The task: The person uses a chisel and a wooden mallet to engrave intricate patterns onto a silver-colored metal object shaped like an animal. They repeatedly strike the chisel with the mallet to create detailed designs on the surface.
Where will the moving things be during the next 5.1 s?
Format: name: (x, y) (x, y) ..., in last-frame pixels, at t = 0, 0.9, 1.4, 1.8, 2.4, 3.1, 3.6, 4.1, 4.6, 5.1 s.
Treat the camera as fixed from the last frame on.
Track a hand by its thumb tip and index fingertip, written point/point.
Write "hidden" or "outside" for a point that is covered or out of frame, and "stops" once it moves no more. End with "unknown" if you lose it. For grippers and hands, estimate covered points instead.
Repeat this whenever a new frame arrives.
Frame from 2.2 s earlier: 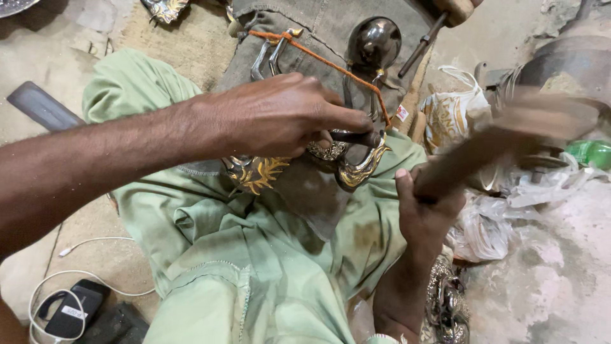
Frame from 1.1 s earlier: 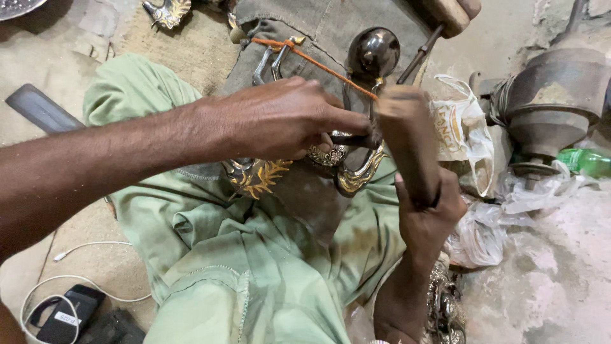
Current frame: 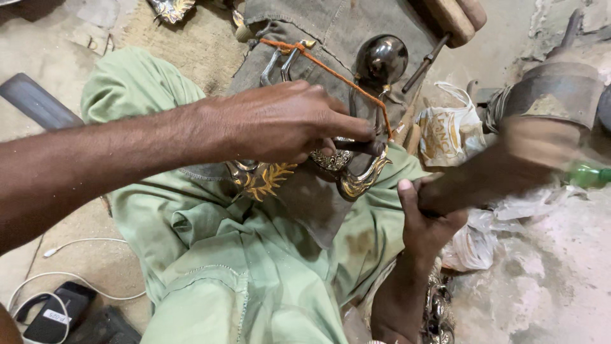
wooden mallet stick: (487, 174) (506, 173) (435, 162) (504, 164) (506, 168) (402, 152) (473, 159) (508, 161) (411, 150) (406, 147)
dark metal chisel: (353, 146) (349, 144) (349, 144) (348, 143) (350, 140) (346, 139) (350, 137) stops
left hand: (309, 140)/(374, 135) (324, 149)/(371, 136) (319, 145)/(377, 134) (320, 145)/(370, 137) (325, 147)/(369, 133) (314, 140)/(368, 129) (325, 146)/(367, 132) (328, 146)/(368, 131) (329, 144)/(379, 122) (326, 143)/(366, 126)
right hand: (403, 177)/(417, 189) (404, 179)/(423, 178) (394, 180)/(417, 175) (400, 174)/(420, 176) (407, 178)/(433, 171) (400, 180)/(428, 168) (403, 177)/(426, 171) (407, 175)/(436, 171) (397, 178)/(424, 170) (396, 168)/(423, 163)

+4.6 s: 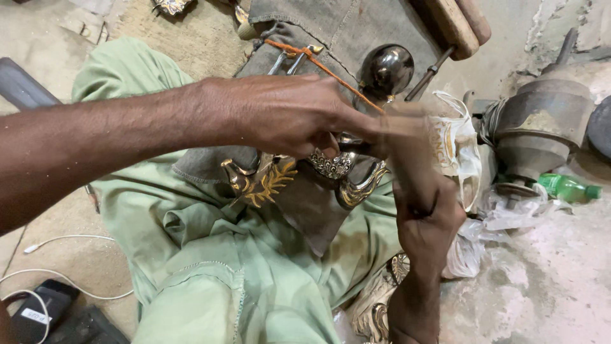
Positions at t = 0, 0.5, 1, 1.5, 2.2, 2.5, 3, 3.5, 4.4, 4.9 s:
wooden mallet stick: (412, 162) (408, 159) (407, 159) (452, 168) (507, 207) (482, 168) (415, 159) (415, 164) (455, 156) (456, 152)
dark metal chisel: (356, 147) (355, 147) (356, 147) (358, 146) (357, 145) (357, 144) (354, 141) (355, 141) (375, 102) (373, 105)
left hand: (334, 156)/(386, 136) (331, 154)/(374, 139) (330, 151)/(383, 141) (332, 148)/(387, 139) (330, 151)/(371, 140) (332, 147)/(384, 136) (327, 139)/(364, 131) (327, 142)/(378, 134) (355, 109)/(408, 92) (356, 131)/(391, 95)
right hand: (397, 189)/(424, 183) (397, 180)/(424, 176) (397, 184)/(421, 178) (399, 186)/(431, 174) (415, 192)/(448, 186) (403, 184)/(423, 184) (398, 182)/(427, 174) (395, 182)/(425, 177) (398, 187)/(422, 186) (400, 201)/(429, 190)

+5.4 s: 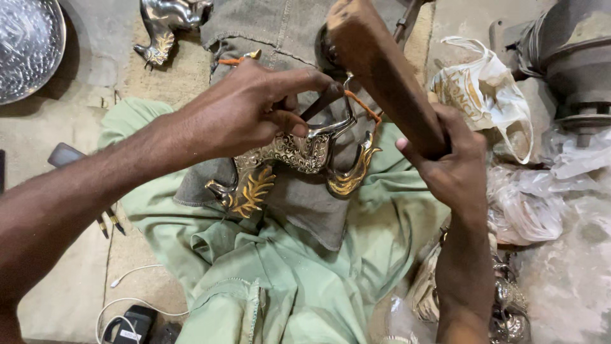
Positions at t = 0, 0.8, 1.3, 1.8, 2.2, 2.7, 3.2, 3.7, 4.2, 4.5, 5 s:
wooden mallet stick: (390, 81) (416, 57) (416, 58) (409, 55) (350, 77) (364, 74) (350, 88) (450, 66) (456, 64) (348, 84) (350, 88)
dark metal chisel: (318, 105) (316, 100) (313, 99) (312, 97) (310, 102) (312, 98) (308, 107) (306, 107) (305, 107) (302, 111) (298, 109)
left hand: (303, 122)/(337, 87) (306, 125)/(335, 77) (300, 126)/(326, 82) (301, 123)/(326, 80) (301, 127)/(325, 86) (299, 124)/(327, 80) (295, 129)/(325, 90) (292, 126)/(316, 93) (291, 128)/(317, 91) (289, 128)/(315, 95) (283, 121)/(314, 90)
right hand: (399, 144)/(426, 111) (410, 119)/(431, 84) (410, 114)/(434, 89) (409, 112)/(435, 82) (410, 142)/(412, 98) (413, 144)/(405, 98) (415, 154)/(417, 109) (407, 137)/(439, 87) (409, 129)/(438, 98) (406, 147)/(406, 106) (408, 125)/(412, 92)

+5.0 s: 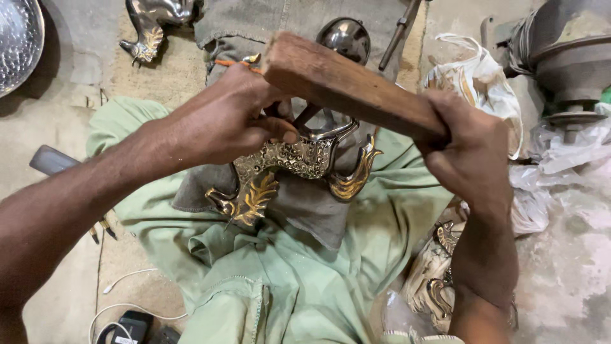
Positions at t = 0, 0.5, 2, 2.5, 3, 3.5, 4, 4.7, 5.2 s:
wooden mallet stick: (355, 91) (352, 89) (465, 135) (439, 151) (450, 127) (480, 112) (504, 126) (473, 180) (422, 174)
dark metal chisel: (305, 116) (304, 117) (338, 149) (330, 152) (331, 149) (326, 146) (325, 147) (332, 152) (335, 158)
left hand: (290, 127)/(323, 96) (292, 133)/(322, 96) (314, 159)/(357, 142) (283, 154)/(343, 140) (292, 153)/(346, 135) (286, 152)/(342, 132) (284, 150)/(332, 135) (314, 162)/(362, 141) (306, 169)/(349, 152)
right hand: (412, 129)/(419, 96) (406, 139)/(410, 104) (396, 183)/(429, 169) (398, 192)/(429, 180) (404, 179)/(441, 153) (401, 168)/(429, 157) (403, 175)/(430, 165) (410, 215)/(442, 200) (391, 205)/(427, 194)

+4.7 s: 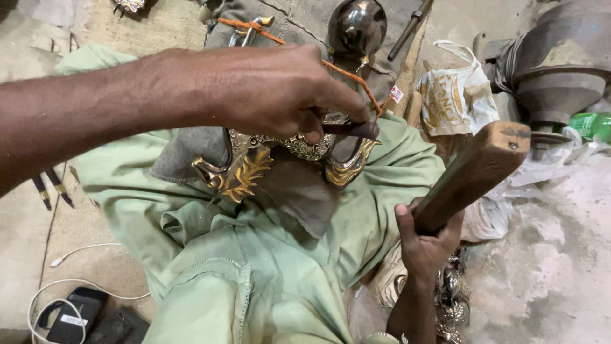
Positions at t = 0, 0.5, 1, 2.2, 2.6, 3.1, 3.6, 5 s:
wooden mallet stick: (466, 180) (417, 169) (477, 194) (434, 175) (412, 169) (434, 169) (502, 181) (449, 172)
dark metal chisel: (347, 129) (347, 138) (347, 138) (351, 131) (353, 129) (355, 126) (356, 126) (355, 115)
left hand: (327, 138)/(381, 121) (315, 145)/(362, 133) (313, 138)/(358, 134) (317, 133)/(364, 124) (320, 139)/(364, 120) (328, 137)/(373, 120) (326, 134)/(376, 121) (326, 119)/(373, 112)
right hand: (401, 208)/(434, 197) (383, 197)/(419, 189) (388, 201)/(418, 192) (396, 206)/(428, 195) (389, 197)/(425, 181) (399, 202)/(433, 187) (407, 199)/(435, 184) (393, 204)/(415, 194)

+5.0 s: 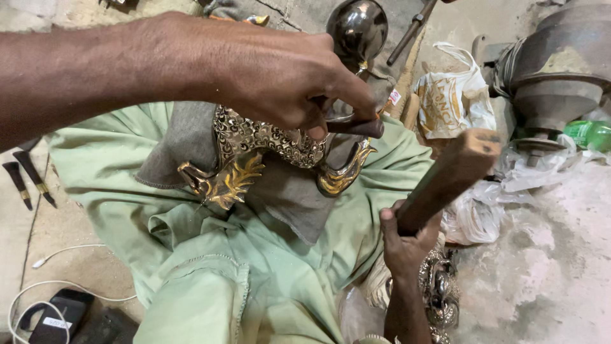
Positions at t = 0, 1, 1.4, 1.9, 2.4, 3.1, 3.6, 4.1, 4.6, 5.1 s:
wooden mallet stick: (446, 183) (513, 176) (444, 173) (504, 196) (422, 178) (432, 153) (445, 116) (397, 113) (411, 119) (450, 128)
dark metal chisel: (352, 127) (354, 126) (353, 129) (351, 129) (351, 130) (364, 118) (366, 130) (368, 125) (373, 122) (374, 125)
left hand: (321, 130)/(371, 124) (330, 140)/(359, 120) (321, 135)/(364, 126) (320, 137)/(365, 129) (319, 129)/(359, 128) (333, 135)/(390, 101) (335, 143)/(388, 118) (340, 138)/(390, 112) (342, 137)/(389, 113) (346, 138)/(393, 115)
right hand: (388, 213)/(411, 202) (408, 193)/(436, 185) (392, 189)/(417, 186) (400, 189)/(423, 187) (387, 192)/(410, 189) (385, 200)/(417, 184) (397, 170)/(432, 151) (388, 175)/(418, 149) (385, 173)/(420, 152) (392, 176)/(419, 168)

